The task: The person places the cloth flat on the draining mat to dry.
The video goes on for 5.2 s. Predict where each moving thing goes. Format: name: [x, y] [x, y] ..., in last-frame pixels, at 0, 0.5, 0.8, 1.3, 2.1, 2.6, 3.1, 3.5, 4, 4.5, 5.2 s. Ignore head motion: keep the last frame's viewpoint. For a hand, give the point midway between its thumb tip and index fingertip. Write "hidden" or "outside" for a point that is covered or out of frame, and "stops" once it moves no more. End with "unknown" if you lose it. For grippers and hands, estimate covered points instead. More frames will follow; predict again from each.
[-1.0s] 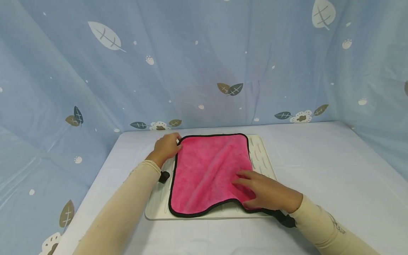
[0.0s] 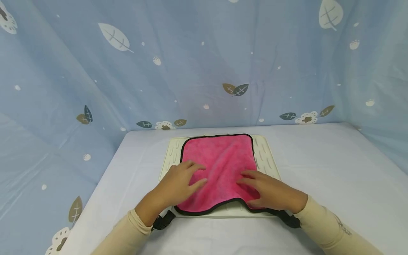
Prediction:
left hand: [205, 177] [212, 208] [209, 214] [206, 211] [204, 205] [199, 204] [197, 204] [198, 202] [198, 204] [194, 207] [189, 195]

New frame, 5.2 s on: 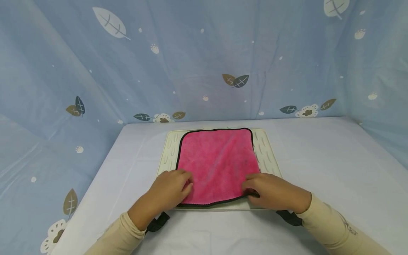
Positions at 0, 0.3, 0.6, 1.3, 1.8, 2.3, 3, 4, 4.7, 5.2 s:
left hand: [189, 189] [182, 184] [177, 180] [178, 179] [176, 180] [175, 180] [202, 205] [198, 204] [198, 200] [196, 192]
right hand: [248, 200] [251, 200] [251, 202] [251, 200] [250, 201] [254, 203] [252, 202] [251, 200] [251, 196] [252, 192]

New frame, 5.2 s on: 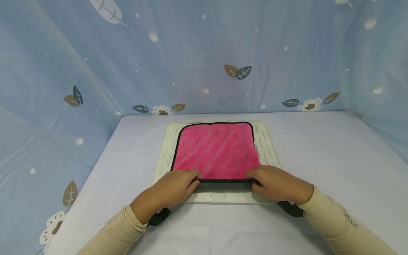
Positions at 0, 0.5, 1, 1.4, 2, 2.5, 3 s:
pink cloth with black trim: [216, 154] [216, 151] [216, 153] [217, 157] [216, 162] [216, 164] [217, 166]
left hand: [195, 186] [194, 180] [192, 185] [194, 195] [197, 206] stops
right hand: [252, 187] [251, 180] [251, 186] [251, 194] [250, 206] [254, 208] [258, 202]

